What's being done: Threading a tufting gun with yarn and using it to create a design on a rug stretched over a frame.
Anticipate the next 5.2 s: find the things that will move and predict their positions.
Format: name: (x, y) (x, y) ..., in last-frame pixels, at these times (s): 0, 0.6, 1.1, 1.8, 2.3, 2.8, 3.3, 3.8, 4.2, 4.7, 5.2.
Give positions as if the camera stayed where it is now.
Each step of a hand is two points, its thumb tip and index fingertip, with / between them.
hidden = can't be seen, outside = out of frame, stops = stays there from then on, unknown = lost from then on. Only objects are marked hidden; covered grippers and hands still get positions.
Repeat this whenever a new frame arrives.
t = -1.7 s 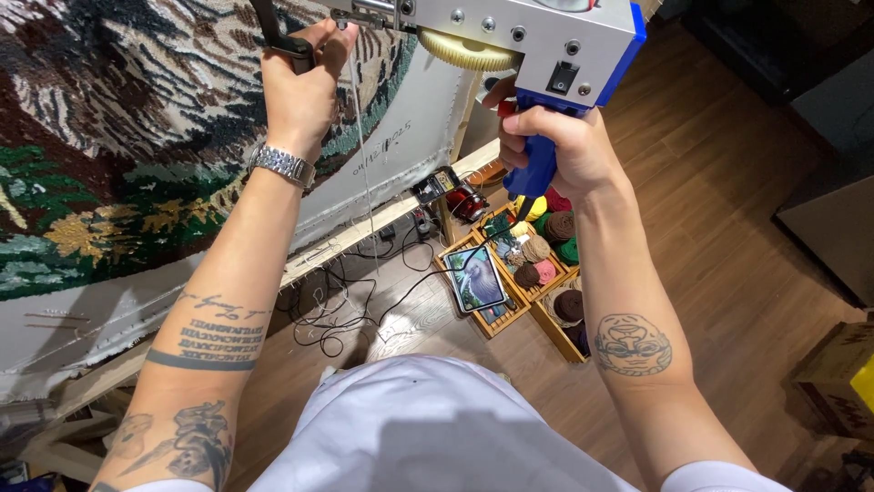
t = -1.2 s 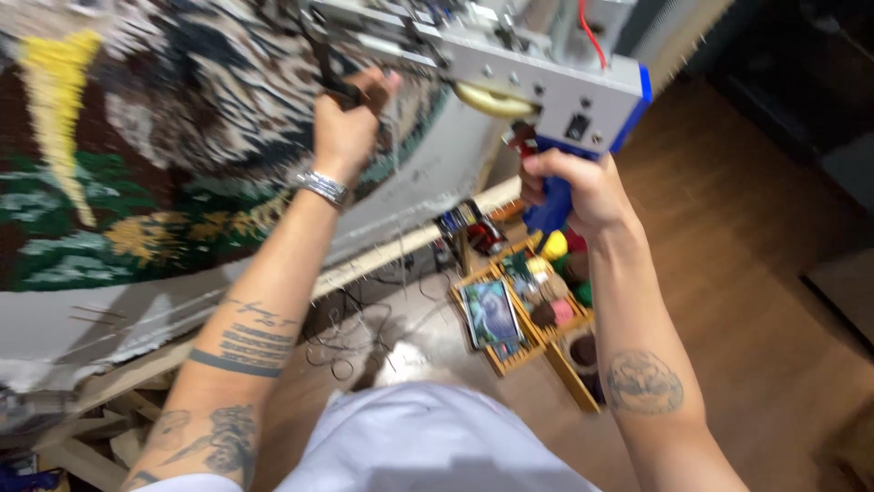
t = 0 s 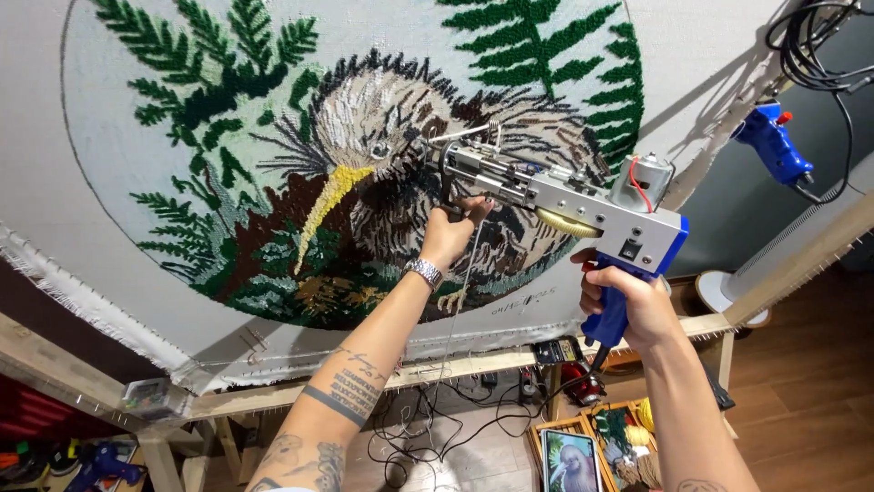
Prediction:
blue and silver tufting gun: (571, 205) (621, 222) (642, 260) (610, 214) (614, 218) (597, 211) (580, 208) (539, 199) (546, 193) (551, 183) (579, 209)
white yarn strand: (471, 267) (505, 246) (507, 259) (509, 246) (515, 252) (501, 267) (489, 268) (469, 250) (482, 242) (478, 251) (490, 247)
left hand: (492, 206)/(486, 206) (513, 194)/(511, 197) (507, 195)/(491, 215) (519, 198)/(516, 206) (530, 206)/(522, 211) (522, 209)/(513, 214) (515, 206)/(507, 203) (489, 191)/(486, 192) (488, 185)/(479, 179) (493, 175)/(480, 170) (511, 196)/(502, 209)
right hand: (591, 280)/(578, 259) (613, 275)/(602, 270) (611, 280)/(603, 271) (609, 284)/(621, 284) (615, 287)/(616, 278) (605, 290)/(598, 276) (583, 284)/(574, 263) (528, 258)/(526, 254) (533, 251)/(529, 253) (545, 244)/(550, 245) (577, 271)/(575, 259)

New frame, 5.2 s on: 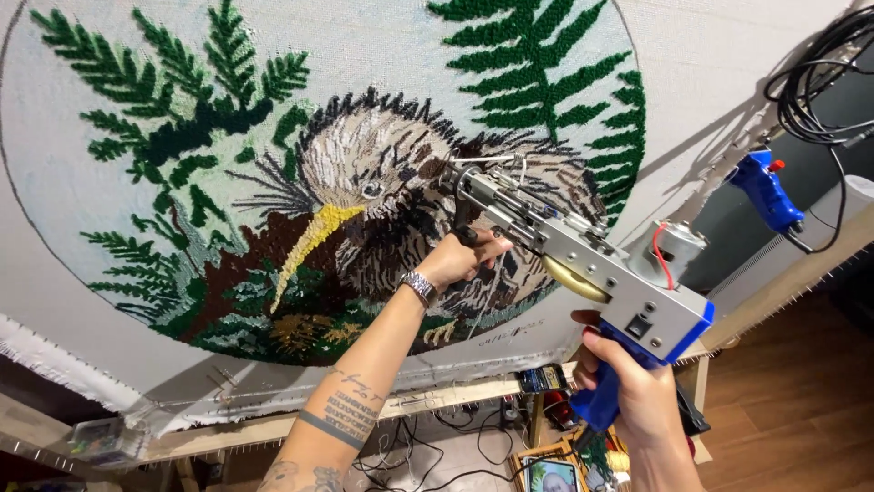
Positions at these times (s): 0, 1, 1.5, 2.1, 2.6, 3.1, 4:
blue and silver tufting gun: (584, 262) (582, 276) (541, 244) (558, 237) (573, 251) (634, 291) (623, 296)
white yarn strand: (488, 294) (489, 315) (463, 290) (464, 301) (471, 299) (499, 318) (540, 191)
left hand: (511, 243)/(501, 256) (515, 269)/(515, 259) (489, 235)/(484, 227) (500, 222)/(494, 213) (492, 252)/(504, 233) (538, 256)/(549, 256) (441, 196)/(441, 197)
right hand: (587, 333)/(583, 318) (586, 350)/(580, 342) (533, 312)/(536, 326) (554, 307)/(549, 305) (575, 323)/(573, 313) (638, 376)/(650, 358) (627, 379)/(632, 360)

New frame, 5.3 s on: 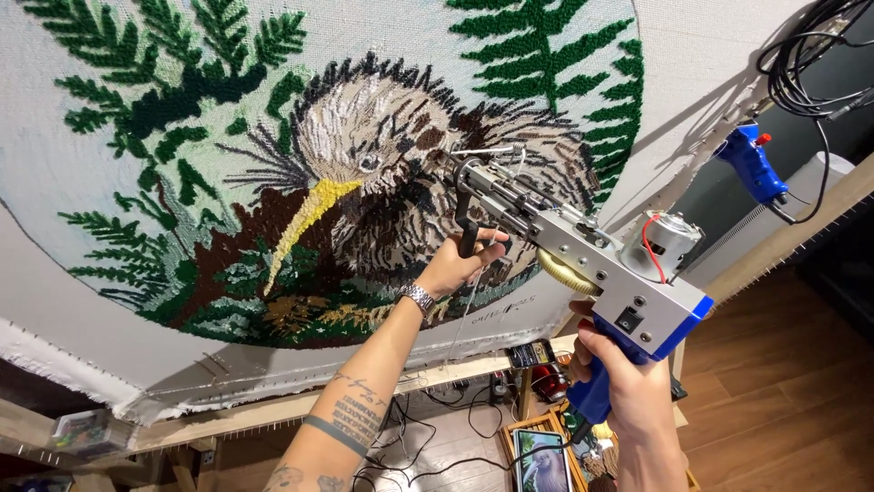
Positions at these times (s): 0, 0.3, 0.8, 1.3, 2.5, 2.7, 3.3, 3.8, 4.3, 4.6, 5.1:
blue and silver tufting gun: (576, 256) (568, 249) (540, 226) (550, 221) (571, 226) (579, 235) (668, 289) (674, 292) (666, 288) (660, 289) (627, 313)
white yarn strand: (474, 290) (465, 287) (455, 276) (484, 246) (479, 266) (479, 264) (481, 261) (432, 172) (424, 289) (445, 270) (448, 304)
left hand: (499, 249)/(507, 239) (490, 254)/(499, 236) (483, 226)/(473, 227) (491, 218)/(483, 216) (504, 215)/(514, 216) (508, 219)/(514, 232) (466, 181)/(486, 196) (450, 148)/(448, 147) (478, 224)/(466, 225) (445, 227)/(461, 210) (453, 263)/(468, 277)
right hand: (582, 330)/(578, 311) (568, 323)/(574, 305) (532, 294)/(532, 299) (544, 284)/(540, 283) (586, 294)/(586, 286) (593, 306)/(594, 301) (668, 361)/(675, 334) (674, 365)/(675, 338) (670, 360)/(682, 336) (666, 361)/(675, 343) (644, 381)/(631, 350)

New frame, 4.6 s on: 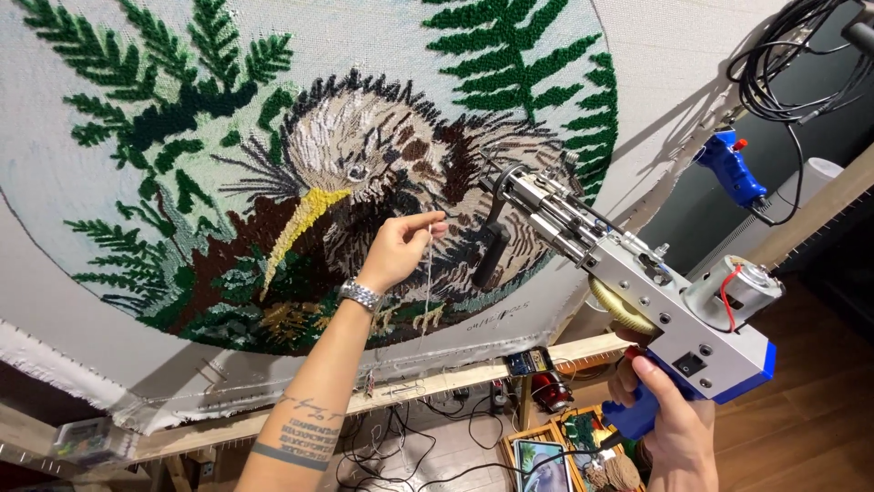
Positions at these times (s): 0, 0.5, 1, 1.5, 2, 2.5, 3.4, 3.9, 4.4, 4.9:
blue and silver tufting gun: (632, 287) (603, 312) (509, 317) (465, 322) (464, 368) (472, 377) (471, 382) (472, 383) (475, 388) (481, 396)
white yarn strand: (429, 273) (431, 306) (406, 360) (363, 369) (375, 388) (413, 270) (394, 278) (396, 280) (391, 282) (434, 323)
left hand: (429, 232)/(445, 216) (437, 267)/(452, 281) (414, 297)/(420, 317) (365, 292)/(366, 314) (371, 323)/(371, 342) (381, 341)/(389, 353) (388, 340)/(394, 351) (391, 338)/(394, 350) stops
right hand: (638, 356)/(648, 340) (619, 378)/(609, 348) (564, 372)/(538, 350) (541, 390)/(499, 380) (403, 354)/(401, 342) (434, 229)/(425, 226) (406, 290)/(402, 287) (406, 289)/(402, 286) (402, 291)/(394, 284) (392, 293)/(400, 298)

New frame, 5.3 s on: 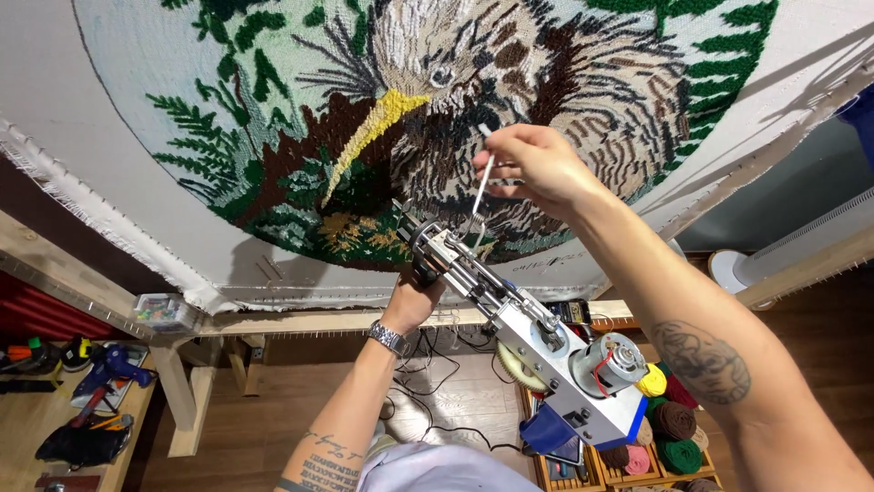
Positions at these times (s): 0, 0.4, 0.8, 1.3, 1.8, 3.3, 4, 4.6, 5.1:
blue and silver tufting gun: (530, 344) (523, 356) (515, 364) (489, 339) (449, 384) (425, 414) (419, 417) (411, 415) (411, 415)
white yarn strand: (483, 180) (482, 245) (463, 269) (421, 349) (416, 376) hidden (382, 375) stops
left hand: (441, 289)/(441, 297) (440, 305)/(439, 298) (444, 308)/(447, 306) (424, 313)/(426, 315) (396, 349)/(402, 346) (376, 406)/(370, 400) (324, 413)/(332, 403) (333, 372)/(339, 363) (332, 357)/(339, 348)
right hand: (491, 143)/(481, 150) (496, 245)/(493, 246) (482, 288)/(484, 294) (502, 418)/(510, 369) (457, 433)/(469, 410) (446, 457)/(448, 420) (461, 447)/(457, 416) (434, 346)/(434, 347) (422, 274)/(421, 274)

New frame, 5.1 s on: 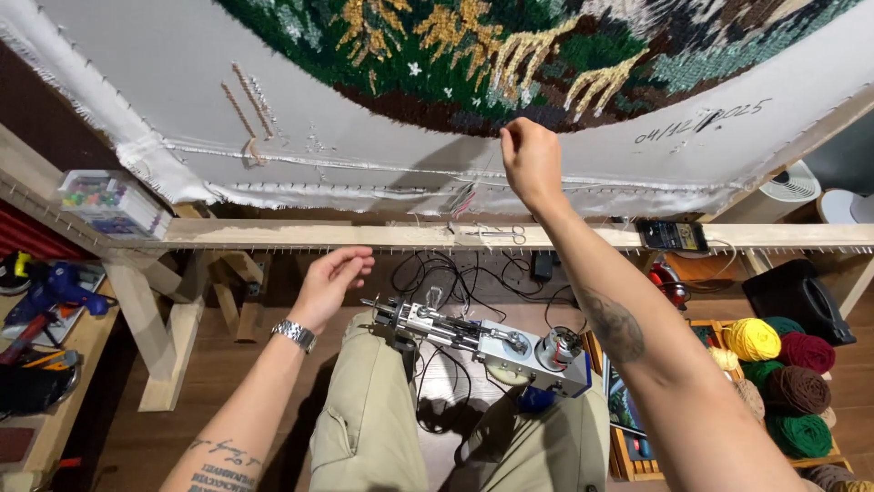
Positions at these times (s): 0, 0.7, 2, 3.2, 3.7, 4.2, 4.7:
white yarn strand: (433, 298) hidden (414, 273) (402, 272) (404, 273) (396, 264) (384, 289)
wire yarn threader with tassel: (464, 198) (334, 344) (347, 337) (349, 325) (350, 327) (360, 320) hidden
left hand: (357, 262)/(368, 251) (349, 275)/(358, 264) (371, 303)/(371, 283) (392, 276)/(400, 264) (400, 284)/(395, 276) (374, 284)/(372, 255) (363, 285)/(377, 264)
right hand: (505, 131)/(501, 135) (407, 275)/(422, 269) (409, 262)/(400, 262) (396, 274)/(387, 270) (394, 272)/(384, 266) (411, 260)/(404, 257) (395, 277)/(387, 274)

